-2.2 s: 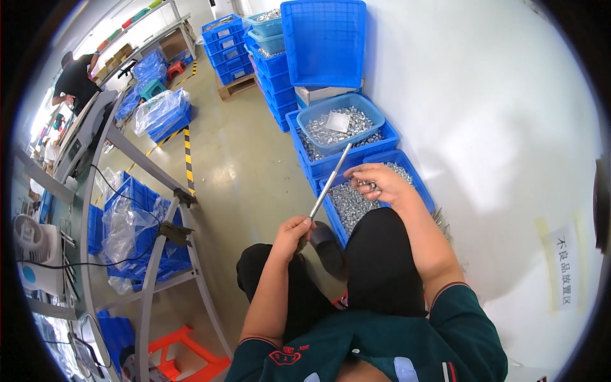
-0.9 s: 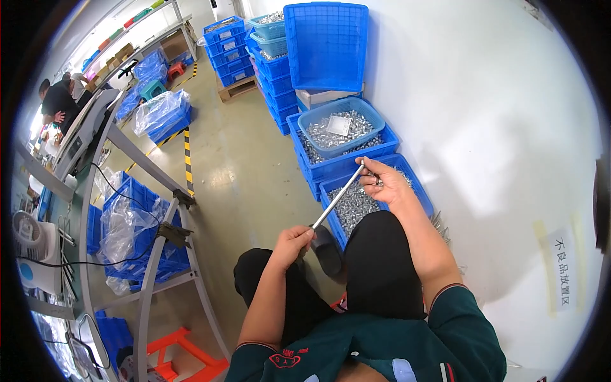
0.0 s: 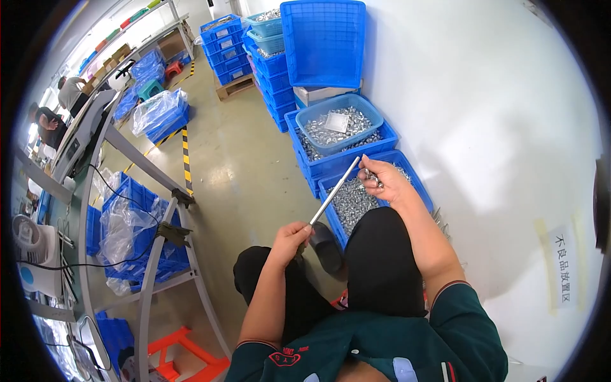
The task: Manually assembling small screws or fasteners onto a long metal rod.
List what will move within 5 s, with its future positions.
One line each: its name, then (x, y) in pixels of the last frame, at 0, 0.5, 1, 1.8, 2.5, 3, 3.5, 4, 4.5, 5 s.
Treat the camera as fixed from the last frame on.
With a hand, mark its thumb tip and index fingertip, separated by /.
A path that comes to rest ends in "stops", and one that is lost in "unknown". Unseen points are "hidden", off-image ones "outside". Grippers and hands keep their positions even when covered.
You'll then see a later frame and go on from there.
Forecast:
right hand: (366, 157)/(361, 167) (367, 157)/(359, 165) (370, 154)/(362, 160) (364, 154)/(356, 160) (360, 168)/(353, 172) (368, 153)/(365, 165) (368, 150)/(367, 165) (355, 173)/(349, 175) (370, 153)/(364, 162) (364, 155)/(359, 167)

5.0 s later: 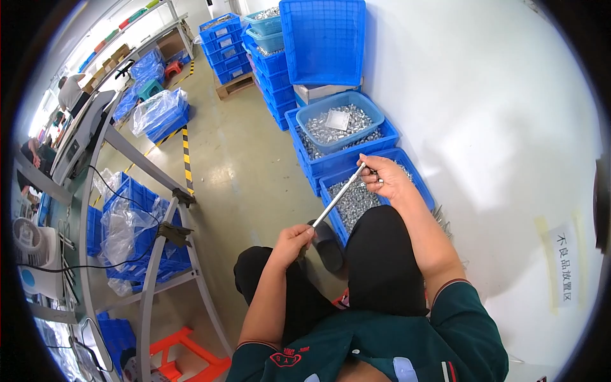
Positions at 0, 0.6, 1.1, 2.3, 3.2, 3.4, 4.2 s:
right hand: (365, 153)/(359, 166) (366, 157)/(361, 165) (366, 159)/(362, 162) (363, 153)/(356, 164) (364, 165)/(357, 162) (364, 167)/(358, 163) (368, 155)/(363, 160)

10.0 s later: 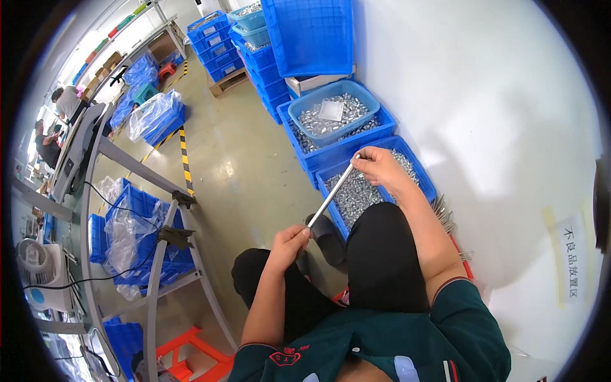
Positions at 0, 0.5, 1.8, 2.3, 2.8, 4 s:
long metal rod: (330, 196) (341, 169) (339, 183) (329, 187) (326, 193) (322, 181)
handful of small metal fasteners: (368, 170) hidden (360, 191) (359, 178) (357, 176) (347, 180)
left hand: (307, 230)/(311, 237) (333, 201)/(338, 208) (326, 214)/(330, 222) (314, 221)/(319, 229) (307, 229)/(313, 235) (306, 220)/(313, 226)
right hand: (355, 162)/(355, 163) (352, 192)/(347, 196) (361, 179)/(356, 183) (358, 166)/(354, 170) (355, 161)/(348, 167) (339, 173)/(332, 171)

